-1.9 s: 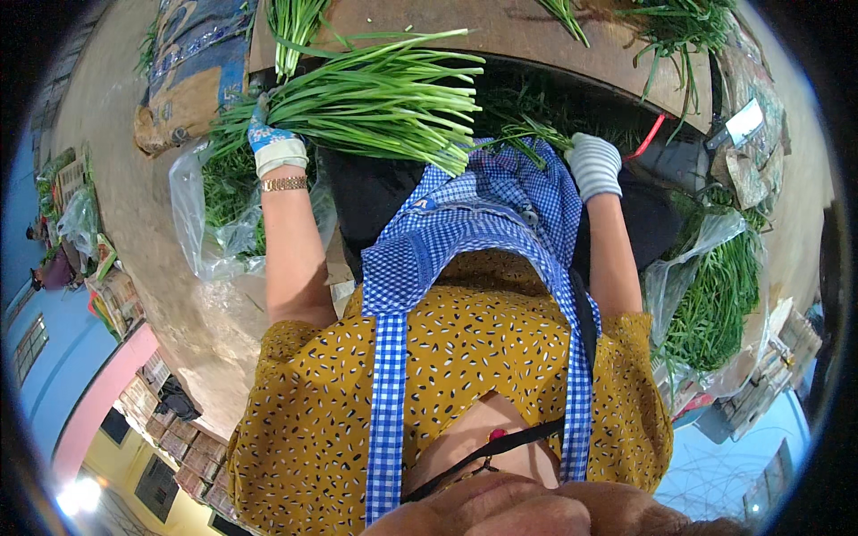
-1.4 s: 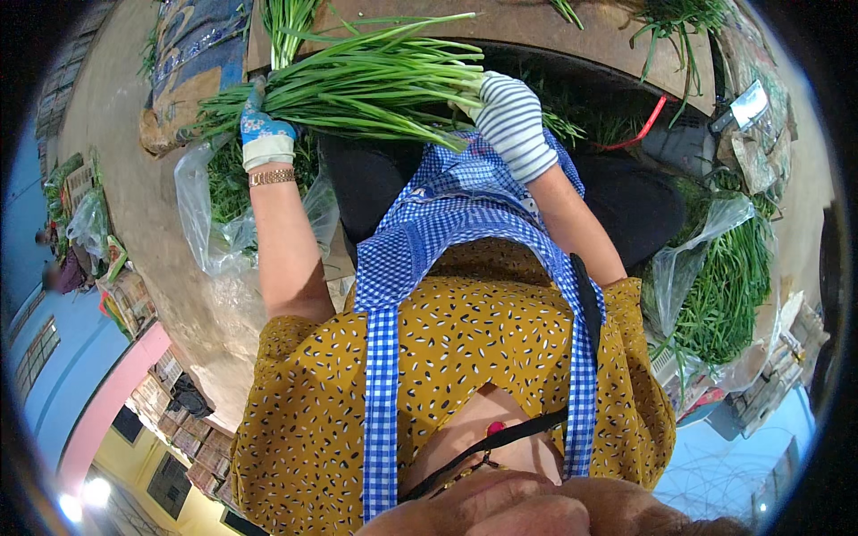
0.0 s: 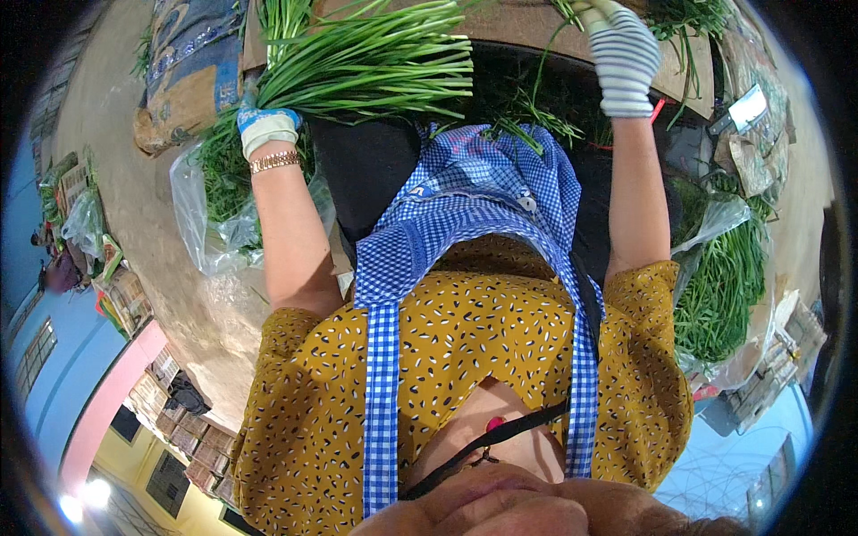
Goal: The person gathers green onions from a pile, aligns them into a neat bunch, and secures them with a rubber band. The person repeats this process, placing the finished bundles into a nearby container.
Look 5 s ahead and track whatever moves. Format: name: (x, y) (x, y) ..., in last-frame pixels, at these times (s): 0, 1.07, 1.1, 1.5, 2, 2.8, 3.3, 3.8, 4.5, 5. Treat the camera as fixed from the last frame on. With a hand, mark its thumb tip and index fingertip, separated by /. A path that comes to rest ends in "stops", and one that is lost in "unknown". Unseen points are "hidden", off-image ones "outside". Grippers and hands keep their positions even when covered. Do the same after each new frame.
bunch of green onions: (355, 67) (357, 62) (356, 64) (354, 64) (359, 65) (356, 65) (364, 57) (356, 60) (355, 69) (345, 91)
left hand: (260, 85)/(273, 70) (261, 85)/(276, 70) (261, 86)/(275, 72) (259, 84)/(271, 68) (261, 85)/(272, 71) (295, 94)/(301, 89) (301, 98)/(306, 93) (266, 91)/(282, 76) (261, 84)/(273, 71) (272, 34)/(290, 29)
right hand: (584, 18)/(591, 1) (486, 64)/(470, 67) (486, 66)/(473, 67) (429, 83)/(428, 78) (472, 83)/(450, 81) (520, 91)/(524, 82) (581, 2)/(595, 1) (430, 90)/(426, 95) (559, 78)/(561, 63) (446, 71)/(417, 96)

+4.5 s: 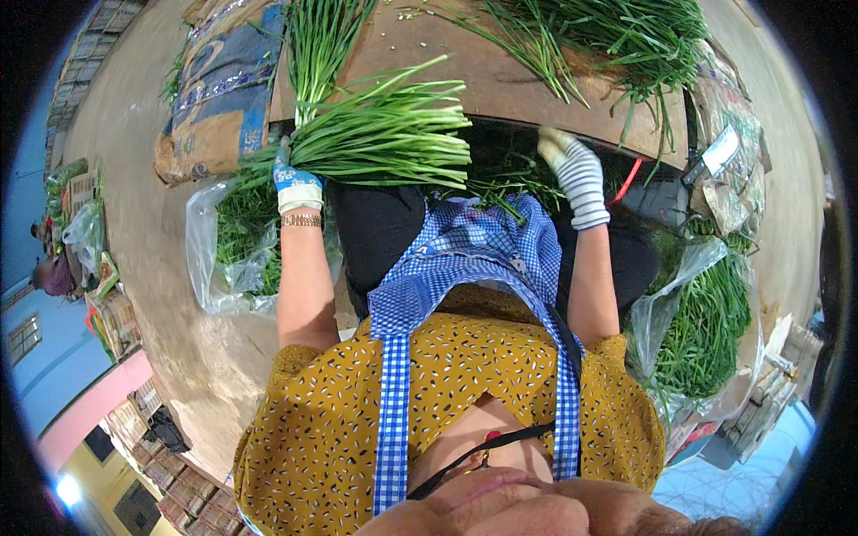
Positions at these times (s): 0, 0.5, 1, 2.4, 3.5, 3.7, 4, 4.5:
bunch of green onions: (369, 137) (361, 158) (458, 76) (459, 47) (333, 31) (341, 23) (338, 24) (330, 18)
small handful of thin green onion stalks: (536, 51) (536, 51) (536, 51) (536, 51) (536, 51) (536, 51) (536, 51) (558, 43)
left hand: (284, 139)/(296, 130) (303, 95)/(318, 92) (418, 61)/(417, 39) (459, 91)/(474, 68) (362, 85)/(291, 62) (373, 90)/(306, 56) (356, 91)/(297, 62) (340, 95)/(282, 65)
right hand: (545, 149)/(547, 135) (449, 144)/(423, 166) (521, 122)/(492, 126) (459, 152)/(459, 136) (430, 49)/(458, 21) (409, 59)/(414, 38) (448, 61)/(449, 54) (558, 81)/(582, 67)

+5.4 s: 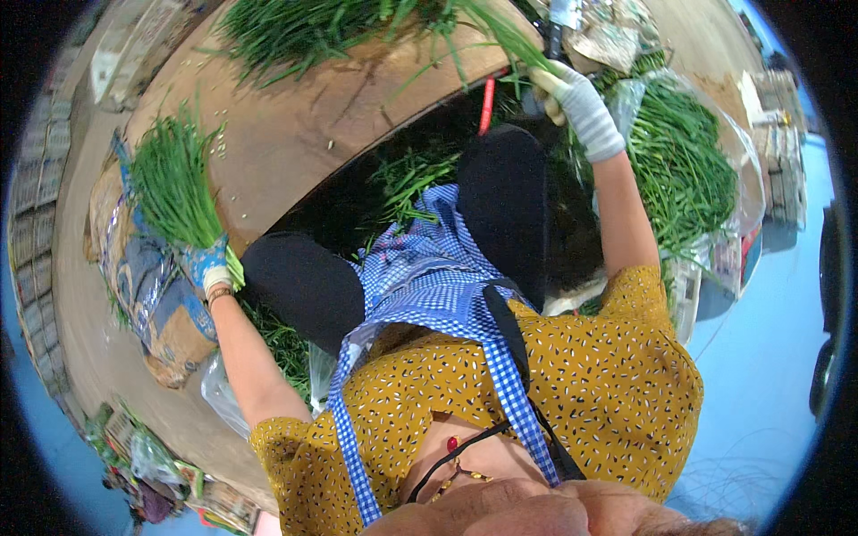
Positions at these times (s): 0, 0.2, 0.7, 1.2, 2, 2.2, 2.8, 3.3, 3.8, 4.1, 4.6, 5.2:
bunch of green onions: (181, 185) (178, 188) (172, 191) (157, 207) (136, 233) (128, 244) (139, 231) (135, 250) (157, 228) (164, 233) (167, 224) (167, 220)
small handful of thin green onion stalks: (507, 38) (561, 131) (519, 93) hidden hidden hidden hidden hidden hidden hidden hidden hidden
left hand: (223, 236)/(190, 237) (223, 242)/(182, 239) (208, 249)/(179, 246) unknown
right hand: (533, 79)/(526, 78) (558, 178)/(555, 183) (510, 109)/(512, 113) (494, 99)/(501, 93) (476, 185)/(488, 178) (478, 182)/(489, 173) (499, 111)/(505, 100) (481, 115)/(486, 105) (532, 140)/(537, 136) (558, 137)/(557, 130) (484, 4)/outside outside

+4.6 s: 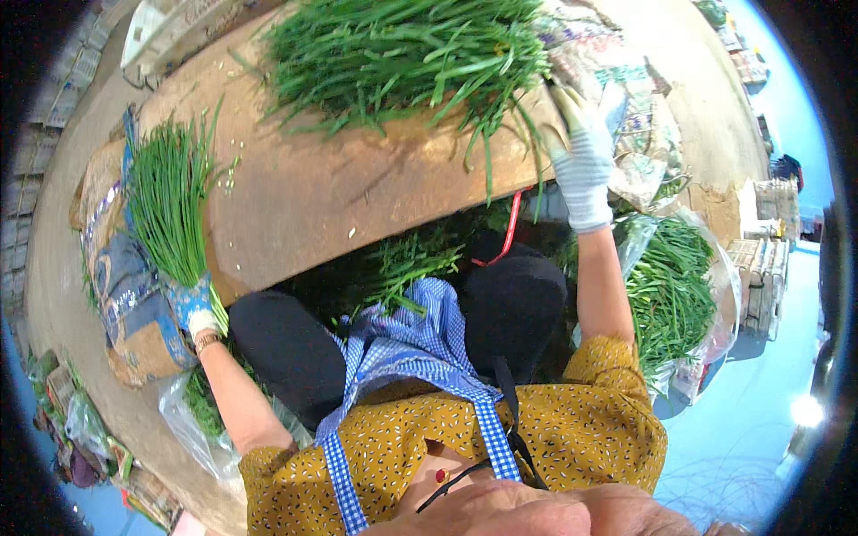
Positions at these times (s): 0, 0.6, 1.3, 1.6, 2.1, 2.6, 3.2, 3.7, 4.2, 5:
bunch of green onions: (172, 208) (175, 208) (184, 231) stops
leafy bunch of green onions: hidden (418, 19) (419, 24) (406, 48) (392, 118) (379, 121) (369, 139) (372, 126) (356, 148) (327, 156)
left hand: (207, 294)/(186, 294) (208, 279)/(173, 274) (246, 246)/(198, 235) (434, 204)/(441, 178) (410, 168)/(437, 160) (435, 168)/(444, 158) (403, 199)/(413, 190) (423, 173)/(432, 164) (390, 202)/(397, 198) (323, 217)/(335, 212)
right hand: (552, 122)/(563, 89) (522, 16)/outside (524, 38)/(530, 20) (511, 56)/(511, 42) (495, 170)/(500, 150) (440, 181)/(479, 120) (460, 154)/(482, 114) (462, 175)/(467, 135) (455, 167)/(469, 128) (453, 131)/(424, 102)

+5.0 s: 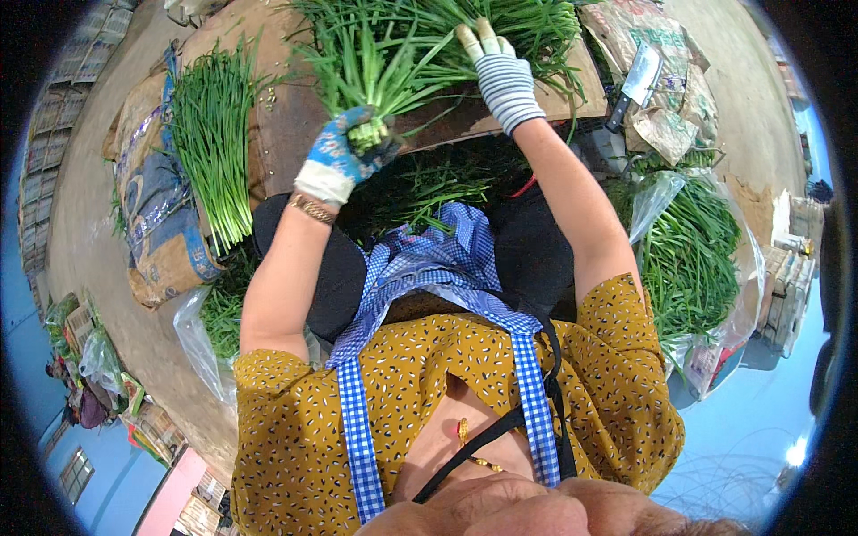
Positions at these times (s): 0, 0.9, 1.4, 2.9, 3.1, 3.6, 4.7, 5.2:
leafy bunch of green onions: (365, 74) (346, 127) (318, 171) (274, 80) (290, 92) (246, 173) (310, 195) (291, 200)
left hand: (358, 114)/(370, 112) (377, 182)/(388, 173) (394, 247)/(414, 236) (289, 125)/(301, 99) (276, 122)/(301, 93) (192, 153)/(205, 120) (231, 184)/(246, 154) (214, 201)/(234, 170)
right hand: (489, 58)/(462, 28) (430, 178)/(426, 161) (358, 187)/(333, 211) (302, 112)/(310, 91) (308, 135)/(304, 97) (373, 202)/(365, 175) (382, 157)/(386, 148) (455, 204)/(458, 188)

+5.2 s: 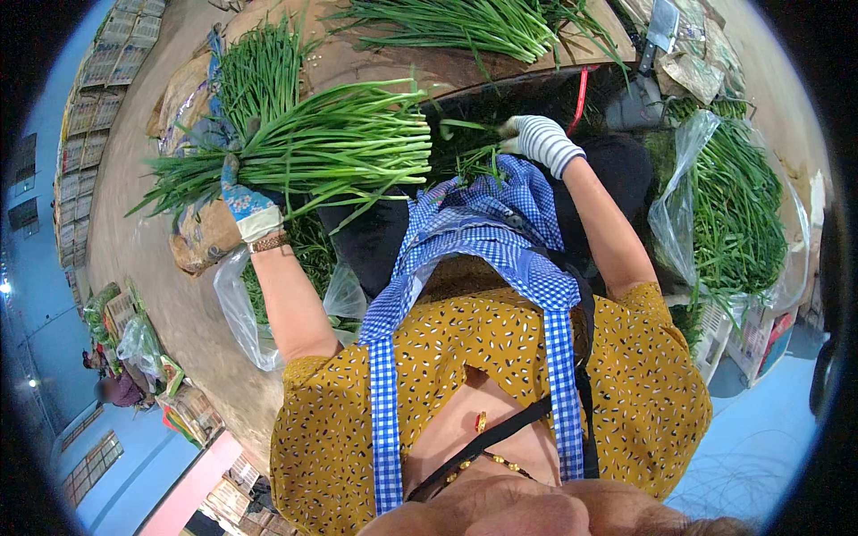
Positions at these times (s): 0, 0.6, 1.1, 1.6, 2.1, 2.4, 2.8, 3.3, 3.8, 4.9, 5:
leafy bunch of green onions: (319, 147) (335, 160) (333, 161) (346, 172) (335, 171) (340, 173) (347, 175) (344, 178) (342, 177) (354, 161) (358, 154)
left hand: (232, 156)/(253, 123) (253, 160)/(259, 148) (247, 163)/(258, 146) (278, 162)/(291, 148) (252, 169)/(265, 155) (254, 167)/(268, 151) (257, 165)/(273, 147) (262, 167)/(276, 151) (257, 170)/(275, 150) (265, 163)/(274, 146) (270, 156)/(281, 138)
right hand: (498, 145)/(499, 129) (442, 104)/(440, 95) (411, 118)/(407, 98) (455, 143)/(457, 124) (503, 136)/(503, 117) (438, 141)/(442, 140) (434, 142)/(410, 121) (438, 150)/(411, 135) (416, 132)/(413, 127) (438, 134)/(431, 126) (448, 129)/(440, 122)

